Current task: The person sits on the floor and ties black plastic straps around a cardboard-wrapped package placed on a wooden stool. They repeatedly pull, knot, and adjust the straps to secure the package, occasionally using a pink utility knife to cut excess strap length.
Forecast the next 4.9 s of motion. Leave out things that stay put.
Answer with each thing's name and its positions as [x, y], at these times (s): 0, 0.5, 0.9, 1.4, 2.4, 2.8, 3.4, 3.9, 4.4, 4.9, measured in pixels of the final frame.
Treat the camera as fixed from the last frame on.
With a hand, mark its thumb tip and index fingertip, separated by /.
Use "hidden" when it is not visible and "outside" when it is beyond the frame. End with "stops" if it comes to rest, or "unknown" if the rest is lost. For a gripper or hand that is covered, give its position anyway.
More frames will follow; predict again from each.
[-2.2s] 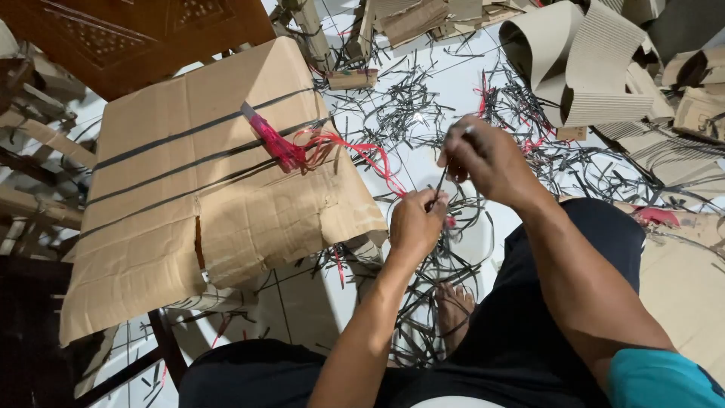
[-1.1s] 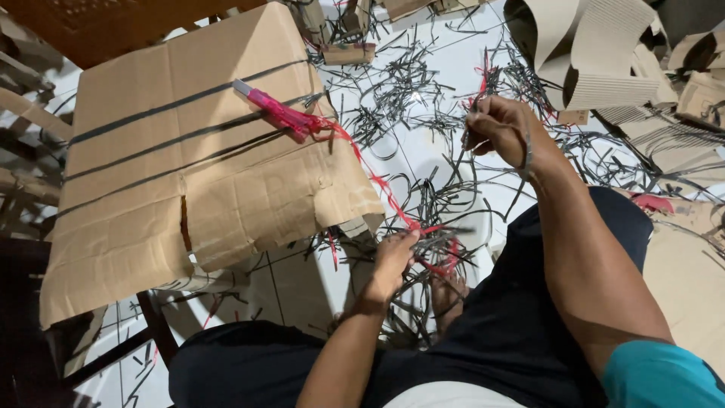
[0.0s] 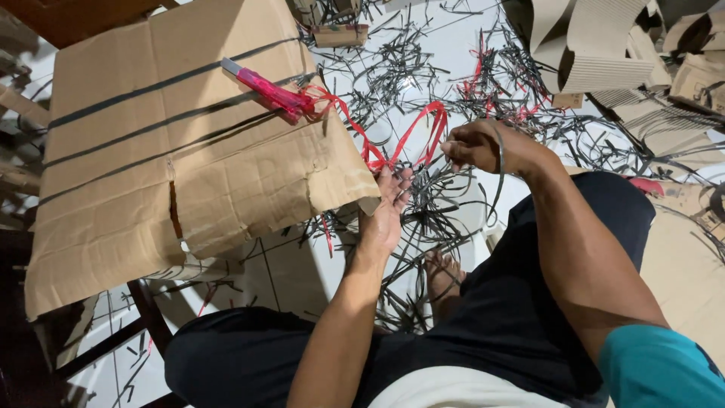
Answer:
black plastic strap: [500, 153] [500, 148] [428, 205] hidden hidden hidden hidden hidden hidden hidden
long black plastic strap: hidden hidden hidden hidden [581, 188] [596, 182] [482, 179] [453, 78] [266, 260] [324, 190]
left hand: [384, 169]/[396, 168] [380, 172]/[389, 162] [375, 168]/[384, 160] [411, 199]/[384, 191] [386, 232]/[383, 235] [400, 226]/[401, 225] [490, 192]/[491, 207] [187, 157]/[213, 184] [207, 155]/[231, 160] [241, 145]/[258, 145]
right hand: [443, 149]/[449, 164] [444, 135]/[447, 151] [424, 212]/[430, 213] [532, 154]/[529, 133] [575, 199]/[576, 182] [556, 173]/[560, 180] [505, 109]/[488, 128] outside [521, 59]/[511, 76] [339, 214]/[339, 231]

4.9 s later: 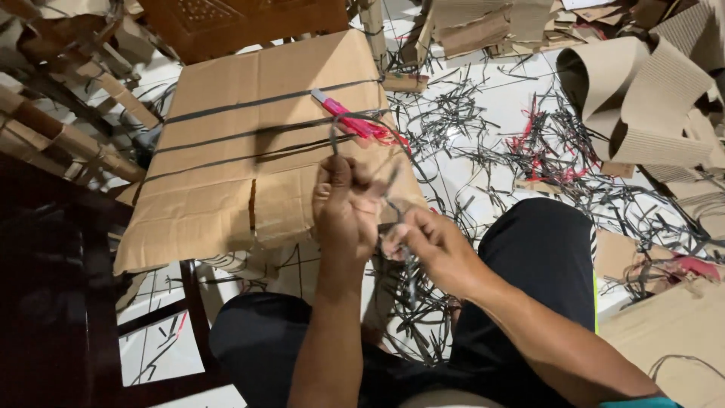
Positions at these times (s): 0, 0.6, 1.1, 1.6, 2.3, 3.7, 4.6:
wooden chair wrapped in cardboard: [267, 141] [267, 141] [267, 141] [272, 141] [283, 165] [330, 147] [381, 125]
long black plastic strap: [391, 204] [474, 174] [412, 198] [400, 175] [363, 179] [358, 215] [385, 194]
left hand: [335, 157]/[347, 159] [330, 182]/[303, 177] [351, 222]/[345, 209] [138, 231]/[131, 237] [207, 307]/[142, 305] [249, 265]/[270, 276] [289, 214]/[293, 212]
right hand: [399, 228]/[395, 243] [484, 191]/[474, 182] [433, 198]/[421, 180] [435, 188]/[434, 191] [401, 191]/[400, 191] [400, 193]/[398, 191] [459, 185]/[477, 192]

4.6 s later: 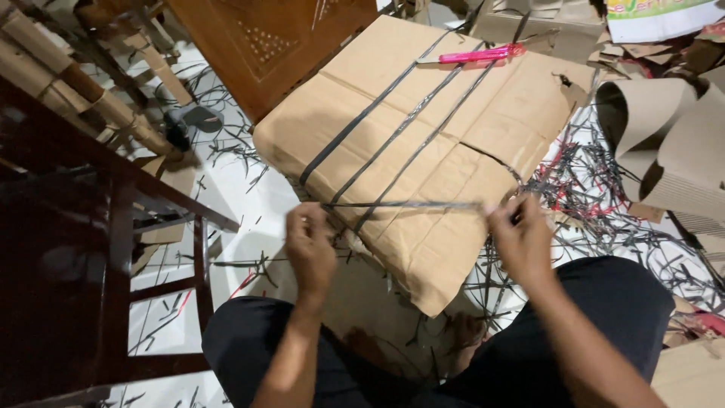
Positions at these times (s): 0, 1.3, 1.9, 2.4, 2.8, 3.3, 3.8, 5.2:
wooden chair wrapped in cardboard: [419, 136] [419, 126] [406, 124] stops
long black plastic strap: [413, 205] [407, 204] [449, 194] [430, 181] [444, 180] [393, 171] [417, 155] [423, 192]
left hand: [315, 211]/[319, 209] [298, 154]/[307, 148] [330, 204]/[330, 197] [360, 227]/[371, 244] [306, 204]/[317, 211] [229, 174]/[245, 169] [244, 189]/[258, 192] [284, 209]/[283, 221]
right hand: [489, 208]/[506, 217] [481, 208]/[473, 211] [521, 151]/[521, 171] [518, 144]/[529, 108] [363, 185]/[363, 184] [312, 163]/[309, 163] [339, 175]/[330, 159] [598, 234]/[583, 231]

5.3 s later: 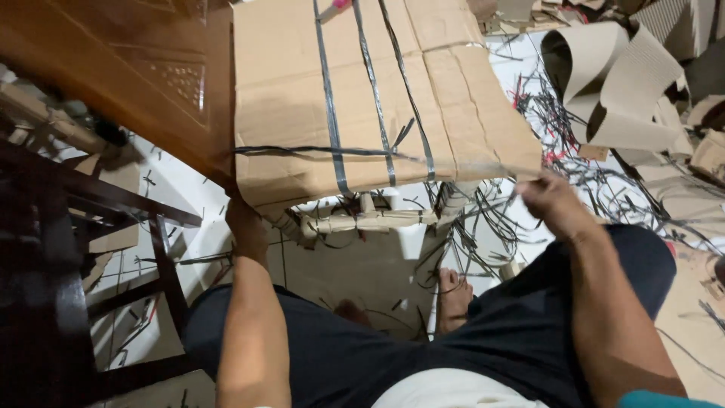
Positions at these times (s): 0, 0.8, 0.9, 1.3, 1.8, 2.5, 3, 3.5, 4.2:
wooden chair wrapped in cardboard: [365, 85] [366, 82] [369, 70] [339, 19] outside outside outside stops
long black plastic strap: [387, 153] [349, 179] [350, 165] [325, 59] outside outside outside outside [261, 27]
left hand: [250, 190]/[255, 200] [257, 202]/[260, 202] [258, 204]/[267, 207] [224, 190]/[231, 187] [196, 151]/[213, 157] [196, 111]/[196, 119] [191, 125]/[202, 119] [225, 127]/[222, 131] [254, 147]/[265, 147]
right hand: [516, 189]/[514, 178] [446, 204]/[457, 186] [448, 192]/[461, 176] [452, 112]/[462, 113] [421, 56]/[454, 73] [400, 5]/[435, 12] outside [407, 35]/[402, 30] [289, 145]/[304, 144]

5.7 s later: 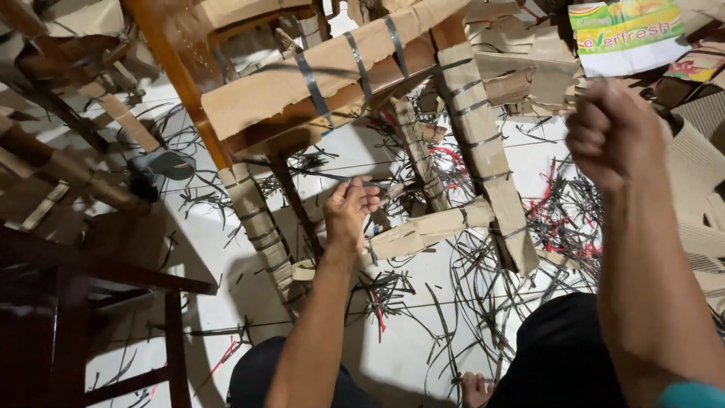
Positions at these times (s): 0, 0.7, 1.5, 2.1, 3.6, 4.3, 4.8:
long black plastic strap: [328, 176] [337, 178] [332, 165] [365, 159] [509, 56] [491, 69] [501, 79]
left hand: [359, 182]/[368, 180] [374, 185]/[382, 184] [379, 166]/[387, 169] [451, 168]/[451, 164] [392, 221]/[390, 203] [265, 247]/[267, 252] [244, 271]/[288, 274]
right hand: [587, 91]/[607, 110] [516, 15]/[508, 11] [509, 157]/[496, 164] [495, 153]/[485, 160] [543, 93]/[529, 110] [511, 119]/[501, 132] [524, 129]/[511, 146]

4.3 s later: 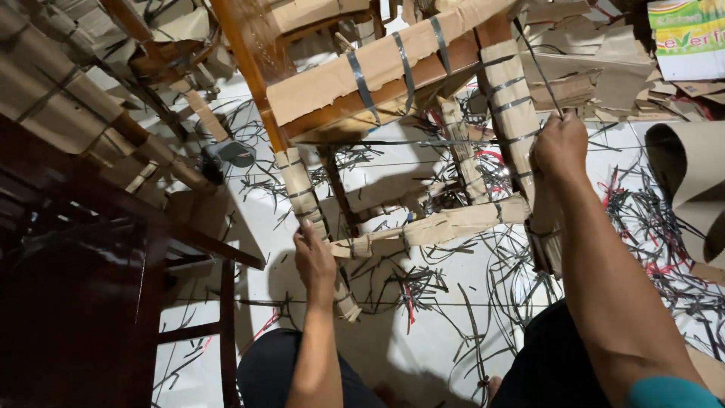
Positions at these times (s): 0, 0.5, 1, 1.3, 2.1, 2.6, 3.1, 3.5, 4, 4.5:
wooden chair wrapped in cardboard: [385, 74] [390, 78] [439, 132] [444, 160] [433, 171] [435, 179] [419, 191] [374, 197] [368, 216] [365, 214]
long black plastic strap: [538, 68] [542, 77] [602, 156] [453, 162] [438, 208] [440, 222] [419, 228] [345, 237] [345, 255] [346, 281]
left hand: [308, 222]/[310, 229] [289, 242]/[325, 251] [308, 306]/[334, 310] [324, 312]/[342, 311] [323, 287]/[324, 289] [317, 293]/[330, 301] [344, 266]/[330, 289] [267, 245]/[285, 246] [457, 321]/[457, 295] [493, 313]/[468, 327]
right hand: [555, 118]/[546, 132] [565, 127]/[550, 144] [615, 232]/[601, 239] [606, 279]/[614, 274] [552, 290]/[561, 285] [545, 299]/[543, 298] [520, 308]/[513, 312] [474, 335]/[476, 324] [554, 323]/[536, 336] [509, 271]/[503, 294]

